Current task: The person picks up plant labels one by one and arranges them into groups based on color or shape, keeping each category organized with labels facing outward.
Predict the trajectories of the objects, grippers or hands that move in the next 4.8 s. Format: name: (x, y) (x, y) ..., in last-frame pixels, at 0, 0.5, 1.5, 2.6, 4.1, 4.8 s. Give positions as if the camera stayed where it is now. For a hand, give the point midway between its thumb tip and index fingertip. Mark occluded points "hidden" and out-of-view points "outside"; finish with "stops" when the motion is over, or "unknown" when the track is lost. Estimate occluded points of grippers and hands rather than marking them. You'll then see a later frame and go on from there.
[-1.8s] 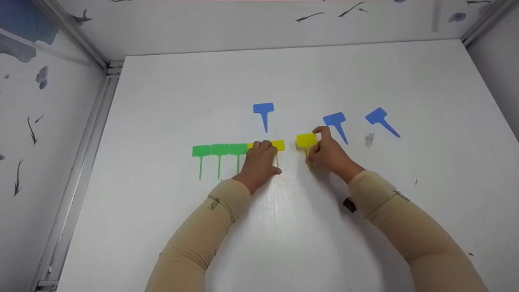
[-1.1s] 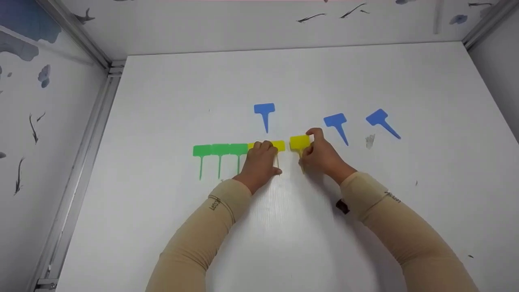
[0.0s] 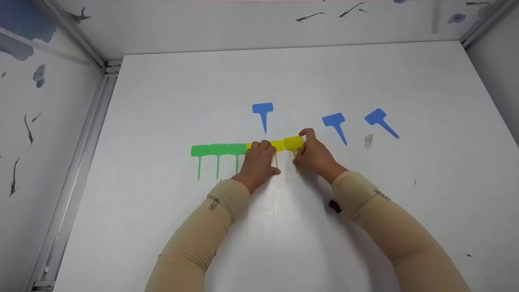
right hand: (302, 148) (301, 149) (301, 151) (301, 150) (302, 148) (314, 142)

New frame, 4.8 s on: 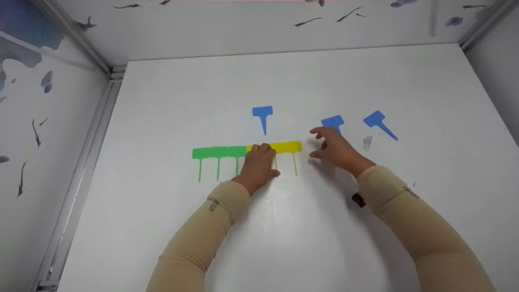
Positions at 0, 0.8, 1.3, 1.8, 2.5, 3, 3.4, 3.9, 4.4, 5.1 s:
left hand: (282, 163) (284, 161) (295, 163) (299, 162) stops
right hand: (313, 144) (329, 137) (339, 133) (343, 131) (346, 131) (344, 130) (342, 130) (341, 131) (342, 130) (346, 125)

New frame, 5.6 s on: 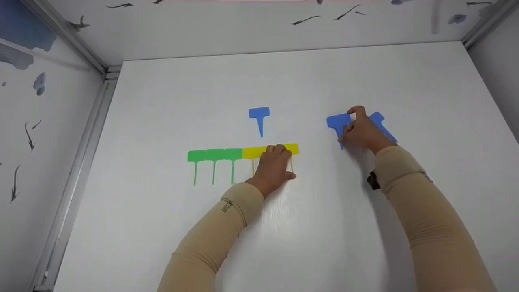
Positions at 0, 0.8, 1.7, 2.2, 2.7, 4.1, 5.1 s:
blue plant label: (339, 124) (334, 132) (324, 144) (318, 147) (313, 150) stops
right hand: (346, 127) (344, 133) (334, 146) (328, 148) (322, 151) stops

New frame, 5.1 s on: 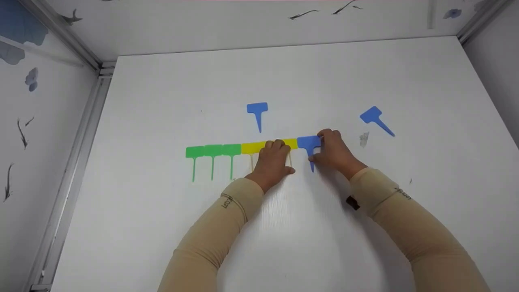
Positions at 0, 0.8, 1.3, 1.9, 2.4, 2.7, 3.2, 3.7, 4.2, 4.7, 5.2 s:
left hand: (296, 160) (296, 159) (296, 159) (297, 159) (285, 143) (272, 134) (261, 125) (259, 119) stops
right hand: (317, 148) (317, 148) (318, 147) (318, 151) (317, 154) (315, 156) (313, 160) stops

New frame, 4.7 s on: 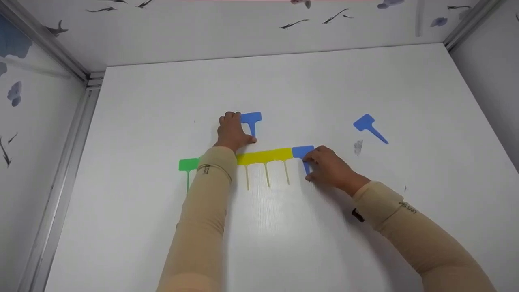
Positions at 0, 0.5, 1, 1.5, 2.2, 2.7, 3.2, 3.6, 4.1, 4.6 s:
left hand: (252, 126) (253, 127) (254, 127) (254, 127) (253, 128) (255, 125) (256, 123) (256, 122) (258, 119) (261, 120)

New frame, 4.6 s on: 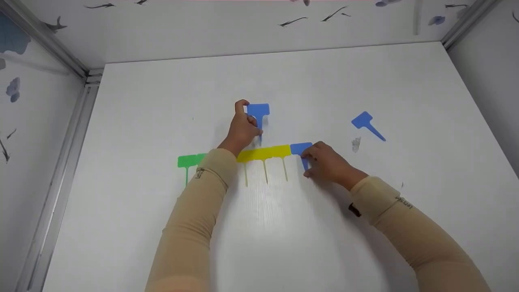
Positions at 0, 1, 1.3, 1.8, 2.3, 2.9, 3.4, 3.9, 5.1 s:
blue plant label: (259, 113) (273, 120) (279, 123) (287, 128) (298, 132) (311, 139) (319, 142) (323, 145) (325, 146)
left hand: (260, 117) (273, 125) (278, 128) (287, 133) (297, 137) (311, 143) (318, 146) (321, 147) (327, 150)
right hand: (307, 167) (307, 166) (310, 165) (317, 164) (325, 161) (337, 159) (341, 159) (345, 158) (347, 156)

